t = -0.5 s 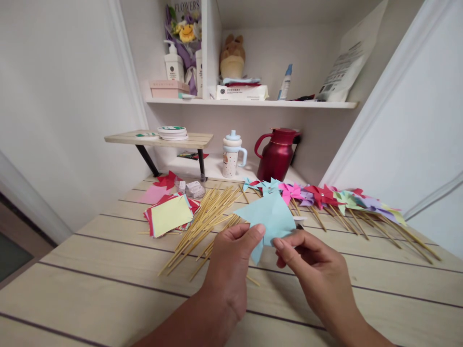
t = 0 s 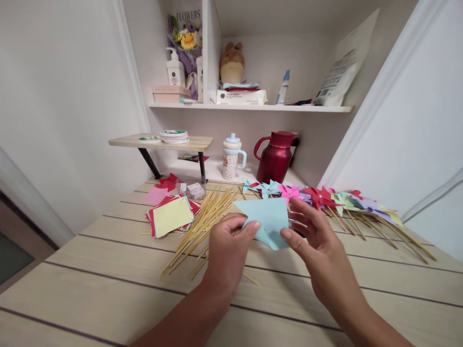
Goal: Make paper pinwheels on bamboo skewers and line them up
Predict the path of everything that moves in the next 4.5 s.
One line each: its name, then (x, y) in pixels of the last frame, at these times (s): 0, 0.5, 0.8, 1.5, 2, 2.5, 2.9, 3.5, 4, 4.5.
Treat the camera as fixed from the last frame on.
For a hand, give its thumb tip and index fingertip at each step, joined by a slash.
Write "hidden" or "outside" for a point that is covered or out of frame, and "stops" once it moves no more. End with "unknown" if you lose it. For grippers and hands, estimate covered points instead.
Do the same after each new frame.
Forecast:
light blue pinwheel paper: (266, 221) (273, 230) (275, 233) (285, 221) (281, 223) (281, 230) (266, 224) (252, 218) (259, 220) (269, 222)
left hand: (259, 221)/(259, 234) (268, 229)/(271, 241) (267, 229)/(270, 235) (277, 225)/(276, 219) (277, 231)/(274, 230) (272, 228)/(269, 232) (262, 223)/(262, 231) (248, 218)/(250, 217) (257, 219)/(255, 230) (263, 223)/(260, 230)
right hand: (285, 228)/(292, 202) (273, 237)/(269, 230) (272, 235)/(271, 235) (282, 224)/(277, 219) (277, 231)/(274, 225) (275, 232)/(272, 226) (280, 224)/(268, 222) (273, 246)/(269, 229) (272, 247)/(269, 244) (275, 238)/(276, 249)

